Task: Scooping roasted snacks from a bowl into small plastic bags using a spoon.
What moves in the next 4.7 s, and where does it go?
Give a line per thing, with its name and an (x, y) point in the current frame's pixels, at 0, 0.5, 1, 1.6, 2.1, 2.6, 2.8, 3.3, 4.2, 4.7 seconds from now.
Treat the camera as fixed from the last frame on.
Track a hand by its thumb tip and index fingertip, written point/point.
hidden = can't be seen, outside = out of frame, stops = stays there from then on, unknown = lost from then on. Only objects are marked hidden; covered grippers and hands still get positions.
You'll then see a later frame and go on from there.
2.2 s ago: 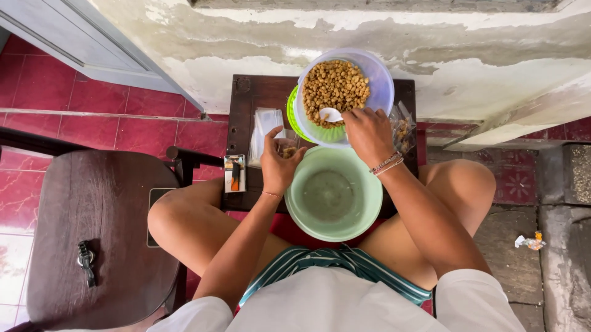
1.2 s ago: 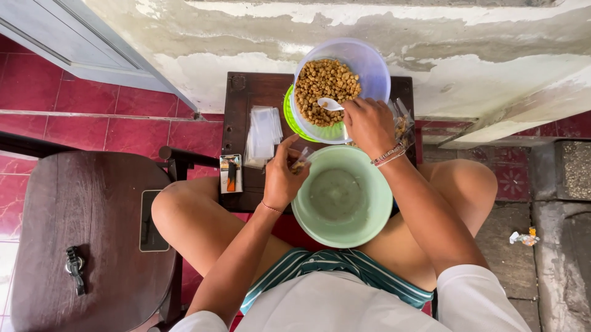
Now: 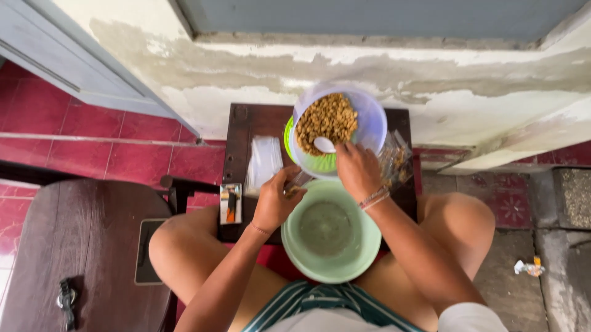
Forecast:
white plastic spoon: (327, 146) (325, 147) (323, 148) (322, 146) (321, 144) (321, 134) (319, 140) (318, 138) (323, 130) (332, 128)
small clear plastic bag: (294, 184) (279, 150) (289, 165) (289, 166) (285, 163) (287, 159) (287, 160) (292, 163) (292, 162) (296, 146)
left hand: (304, 193)/(298, 170) (292, 157)/(291, 150) (303, 168)/(302, 161) (303, 168)/(301, 162) (301, 166)/(299, 157) (302, 165)/(298, 157) (303, 164)/(300, 155) (307, 172)/(304, 160) (302, 164)/(298, 146) (300, 151)/(297, 139)
right hand: (341, 154)/(339, 152) (343, 167)/(332, 150) (338, 170)/(331, 152) (336, 170)/(331, 149) (330, 165)/(331, 151) (327, 155)/(331, 141) (323, 160)/(329, 146) (326, 159)/(326, 143) (336, 151)/(332, 134) (342, 148)/(340, 130)

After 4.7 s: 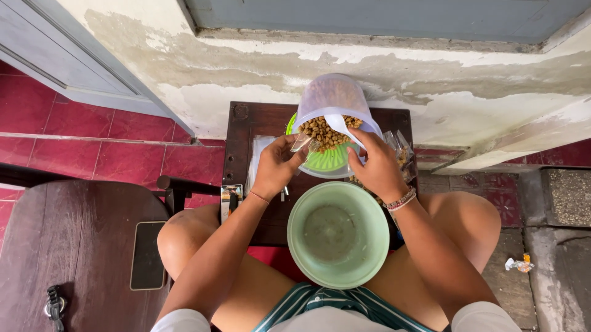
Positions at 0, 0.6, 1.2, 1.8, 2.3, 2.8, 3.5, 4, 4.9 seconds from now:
white plastic spoon: (341, 127) (356, 131) (367, 133) (376, 125) (378, 129) (379, 130) (372, 138) (369, 138) (385, 119)
pale green plastic bowl: (338, 235) (338, 235) (338, 235) (338, 235) (323, 233) (328, 232) stops
small clear plastic bag: (303, 146) (303, 145) (305, 148) (333, 206) (336, 215) (343, 223) (343, 220) (292, 157) (274, 150)
left hand: (307, 150)/(303, 138) (309, 154)/(302, 141) (312, 158)/(306, 141) (330, 214)/(340, 196) (337, 223)/(347, 209) (344, 231)/(354, 217) (345, 231)/(355, 214) (298, 163)/(296, 150) (287, 148)/(283, 142)
right hand: (350, 148)/(349, 129) (366, 142)/(378, 121) (382, 129)/(382, 132) (390, 128)/(389, 134) (390, 126)/(389, 137) (388, 129)/(388, 133) (379, 143)/(394, 121) (378, 145)/(393, 120) (385, 131)/(385, 128)

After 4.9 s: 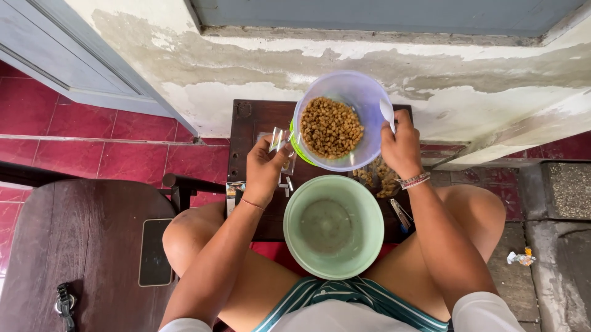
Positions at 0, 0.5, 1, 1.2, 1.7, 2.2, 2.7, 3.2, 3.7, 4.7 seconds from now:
translucent purple tub of snacks: (343, 121) (335, 122) (354, 105) (402, 108) (475, 257) (471, 268) (488, 274) (361, 280) (356, 264) (357, 276)
white plastic spoon: (388, 113) (374, 105) (405, 102) (483, 103) outside (581, 284) outside (424, 279) (414, 257) (396, 280)
pale green plastic bowl: (333, 227) (333, 227) (333, 227) (333, 227) (333, 227) (333, 229) (318, 174) (348, 135) (346, 149) (346, 149)
small clear plastic bag: (280, 146) (269, 138) (259, 157) (304, 278) (284, 293) (297, 249) (308, 209) (319, 170) (281, 203) (320, 221)
left hand: (292, 143)/(288, 137) (272, 138)/(268, 131) (270, 163)/(261, 148) (313, 280)/(309, 254) (272, 264)/(296, 274) (302, 256)/(303, 270) (286, 210)/(291, 226) (321, 157)/(320, 168) (269, 192)/(279, 183) (324, 230)/(313, 209)
right hand: (388, 125)/(388, 122) (375, 124)/(377, 123) (399, 119)/(392, 123) (460, 130)/(446, 114) (548, 278)/(547, 316) (538, 290)/(517, 261) (554, 303)/(536, 310) (414, 289)/(394, 269) (394, 262)/(407, 286) (411, 310)/(427, 282)

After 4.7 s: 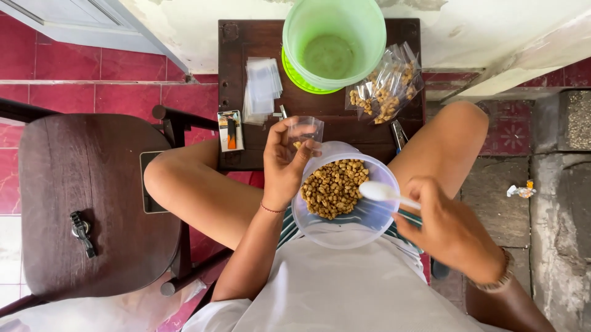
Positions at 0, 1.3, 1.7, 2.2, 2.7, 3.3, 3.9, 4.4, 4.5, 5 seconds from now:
white plastic spoon: (384, 194) (339, 176) (327, 175) (325, 178) (322, 181) (388, 190) (391, 158) (393, 146) (411, 143) (392, 191)
small clear plastic bag: (305, 135) (304, 127) (303, 127) (304, 128) (305, 128) (318, 150) (348, 176) (350, 169) (350, 165) (308, 145)
left hand: (309, 144)/(298, 123) (310, 147)/(291, 113) (309, 151)/(290, 114) (307, 150)/(290, 113) (306, 151)/(291, 115) (331, 163)/(308, 125) (357, 195)/(351, 146) (358, 184)/(350, 145) (352, 180)/(346, 145) (313, 147)/(310, 145)
right hand: (396, 220)/(414, 194) (362, 185)/(355, 182) (351, 183)/(340, 177) (346, 182)/(335, 174) (341, 185)/(333, 179) (431, 205)/(412, 191) (440, 166)/(417, 153) (453, 158)/(428, 148) (465, 160)/(445, 142) (429, 195)/(413, 185)

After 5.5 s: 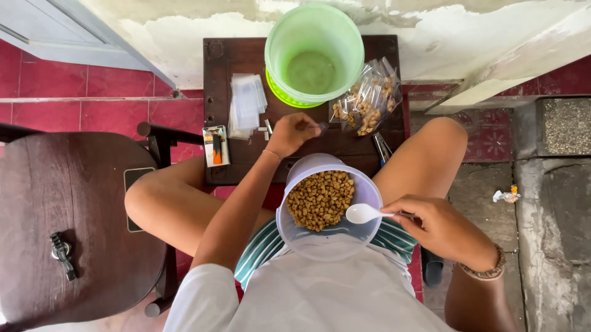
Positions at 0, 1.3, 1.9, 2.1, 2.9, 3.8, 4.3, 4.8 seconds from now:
white plastic spoon: (367, 214) (329, 231) (329, 233) (330, 222) (325, 208) (308, 200) (319, 194) (317, 197)
small clear plastic bag: (317, 127) (340, 134) stops
small clear plastic bag: hidden hidden (241, 86) (239, 88) (268, 138) (305, 146) (313, 143) (323, 144)
left hand: (319, 131)/(315, 130) (257, 95)/(245, 93) (247, 89)/(243, 88) (237, 90)/(233, 86) (274, 144)/(262, 131) (312, 147)/(293, 160) (330, 146)/(304, 145) (336, 151)/(320, 148)
right hand: (393, 219)/(379, 212) (356, 232)/(343, 229) (353, 234)/(342, 231) (357, 228)/(344, 221) (355, 215)/(343, 212) (329, 201)/(319, 196) (341, 194)/(332, 189) (336, 191)/(323, 186)

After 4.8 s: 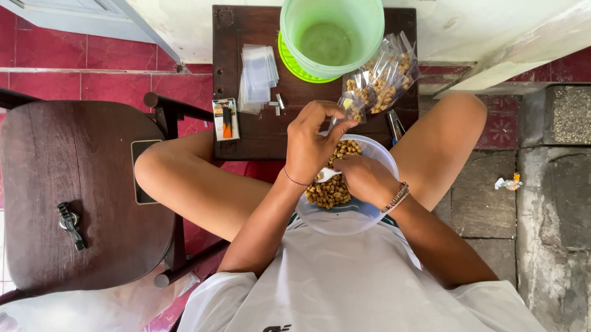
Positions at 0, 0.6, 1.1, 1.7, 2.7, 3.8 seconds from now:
white plastic spoon: (327, 174) (329, 171) (327, 174) (389, 170) (392, 130) (385, 116)
small clear plastic bag: (344, 113) (339, 113) (346, 105) (353, 115) (349, 116) (353, 127)
left hand: (357, 121)/(341, 117) (328, 110)/(335, 109) (345, 113)/(327, 101) (356, 126)/(350, 117) (366, 135)/(370, 132) (363, 131)/(355, 112)
right hand: (347, 168)/(334, 163) (345, 168)/(336, 165) (353, 179)/(339, 168) (429, 182)/(416, 179) (429, 133)/(420, 135) (432, 130)/(418, 119)

